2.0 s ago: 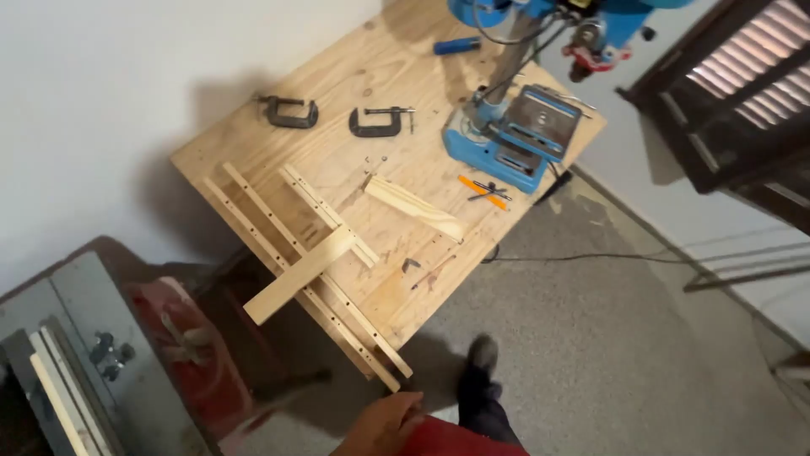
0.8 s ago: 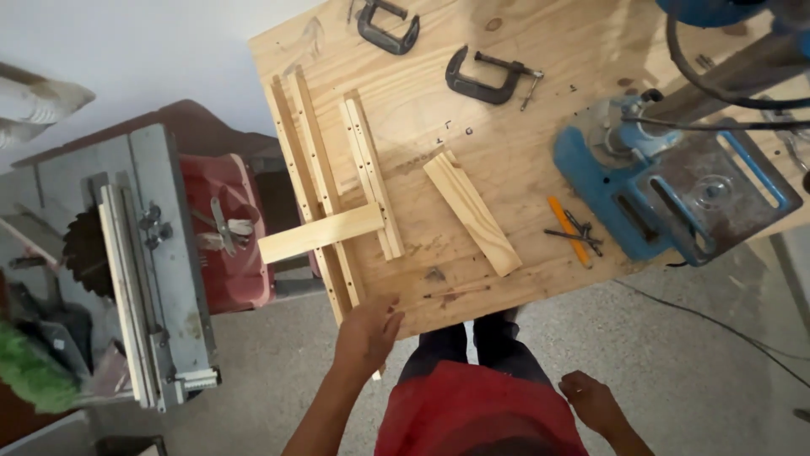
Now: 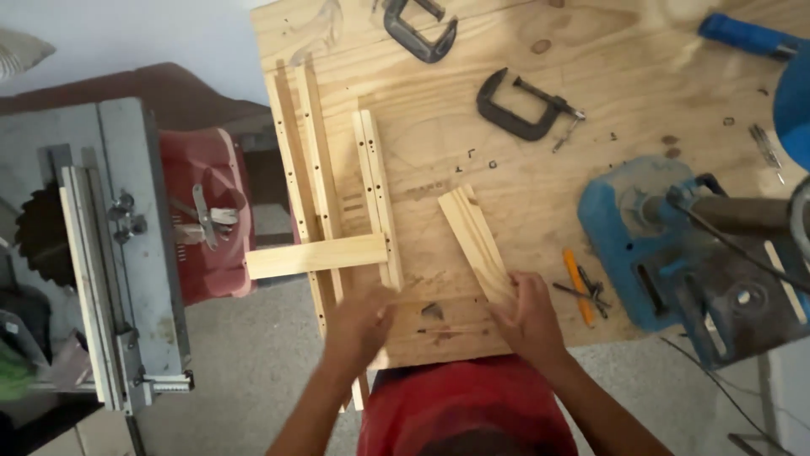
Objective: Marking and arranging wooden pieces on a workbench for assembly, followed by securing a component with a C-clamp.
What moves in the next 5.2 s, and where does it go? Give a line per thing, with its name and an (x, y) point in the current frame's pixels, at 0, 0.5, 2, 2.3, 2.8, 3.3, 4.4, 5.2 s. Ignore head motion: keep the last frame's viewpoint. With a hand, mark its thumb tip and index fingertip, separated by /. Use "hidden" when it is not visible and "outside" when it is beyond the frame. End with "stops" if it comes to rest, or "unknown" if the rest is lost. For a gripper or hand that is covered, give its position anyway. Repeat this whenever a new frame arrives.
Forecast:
plain pine slat with wavy grain: (478, 248) (478, 251) (354, 325) (339, 340) (335, 312) (304, 210) (307, 201) (308, 199)
left hand: (396, 305)/(396, 297) (466, 332)/(479, 316) (345, 333)/(342, 319) (322, 350)/(323, 308) (318, 305)/(316, 290) (230, 223)/(225, 216) (252, 214)/(241, 207) (373, 216)/(370, 186)
right hand: (488, 308)/(509, 277) (479, 300)/(509, 262) (441, 331)/(439, 303) (446, 328)/(449, 338) (432, 303)/(429, 287) (379, 208)/(387, 196) (376, 198)/(377, 184) (421, 270)/(424, 264)

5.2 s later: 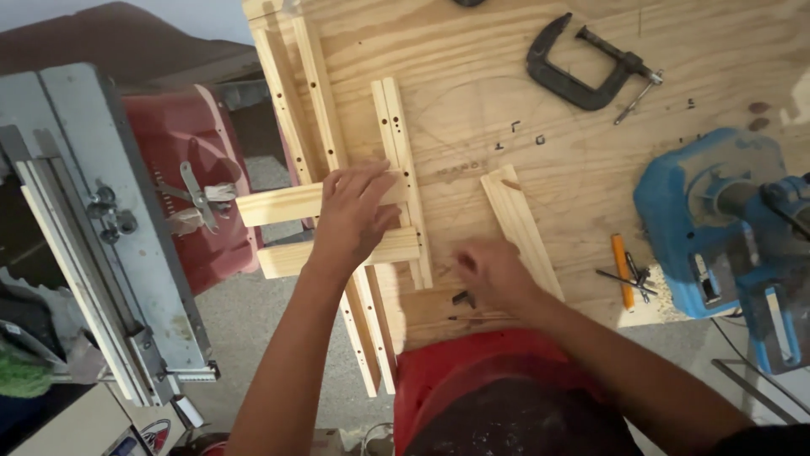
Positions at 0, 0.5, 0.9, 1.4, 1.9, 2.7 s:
right hand: (453, 267)/(455, 257) (500, 282)/(503, 275) (568, 290)/(574, 282) (632, 302)/(640, 299) (475, 324)/(476, 315) (489, 324)/(484, 318)

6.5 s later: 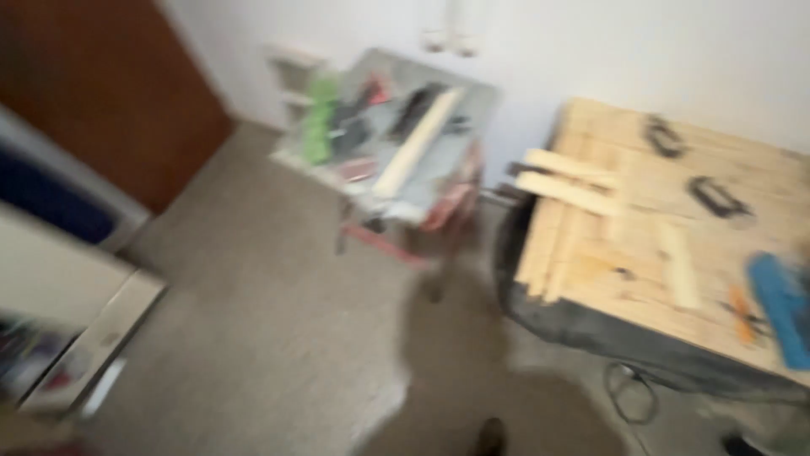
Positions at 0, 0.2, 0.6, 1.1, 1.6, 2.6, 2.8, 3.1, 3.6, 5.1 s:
plain pine slat with wavy grain: (572, 168) (572, 168) (572, 168) (572, 168) (572, 168) (572, 168) (645, 319) (657, 318) (680, 318) (747, 316)
thin wooden pencil: hidden hidden hidden outside outside (801, 389) stops
small wooden spacer block: hidden outside outside (801, 399) (770, 378) (766, 370) (771, 369) (771, 369) (771, 369) (781, 370)

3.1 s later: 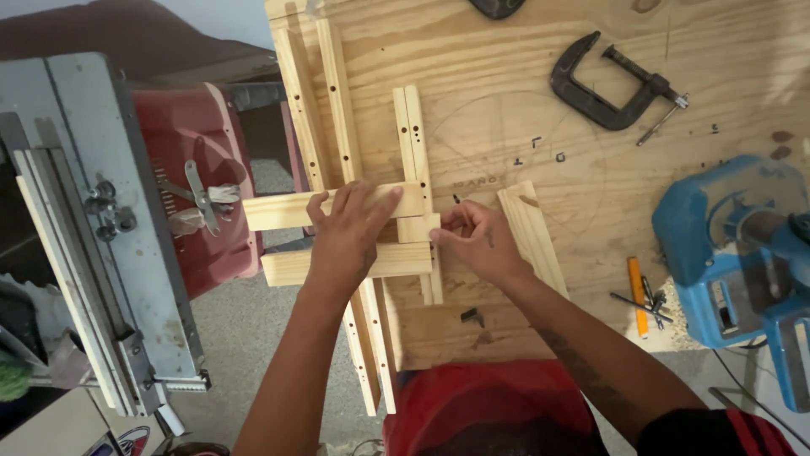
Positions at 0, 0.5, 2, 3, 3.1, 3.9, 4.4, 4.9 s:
left hand: (374, 222)/(398, 194) (374, 227)/(397, 196) (433, 274)/(430, 244) (433, 273)/(429, 244) (437, 273)/(429, 243) (388, 220)/(410, 203) (388, 221)/(410, 203) (395, 217)/(414, 201)

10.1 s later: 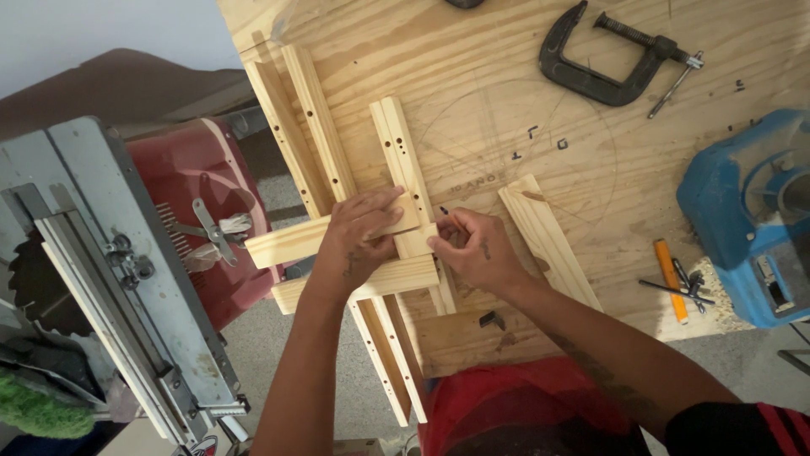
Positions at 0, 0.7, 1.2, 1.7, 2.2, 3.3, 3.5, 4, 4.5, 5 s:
thin wooden pencil: (447, 213) (446, 212) (446, 213) (446, 214) (445, 213) (573, 213) (572, 212) (511, 211) (495, 196) (474, 206)
small wooden spacer block: (416, 241) (416, 240) (416, 242) (416, 241) (416, 241) (537, 230) (540, 230) (541, 226) stops
left hand: (398, 234)/(407, 213) (398, 235)/(405, 214) (400, 232)/(408, 212) (398, 233)/(407, 213) (401, 228)/(409, 210) (417, 236)/(408, 216) (418, 232)/(407, 216) (419, 228)/(406, 216) stops
right hand: (429, 240)/(434, 231) (429, 240)/(435, 232) (428, 239)/(434, 231) (428, 241)/(434, 231) (429, 242)/(434, 234) (554, 232)/(559, 225) (557, 230)/(565, 226) (507, 222)/(491, 198) (463, 186)/(463, 192) (437, 197)/(446, 201)

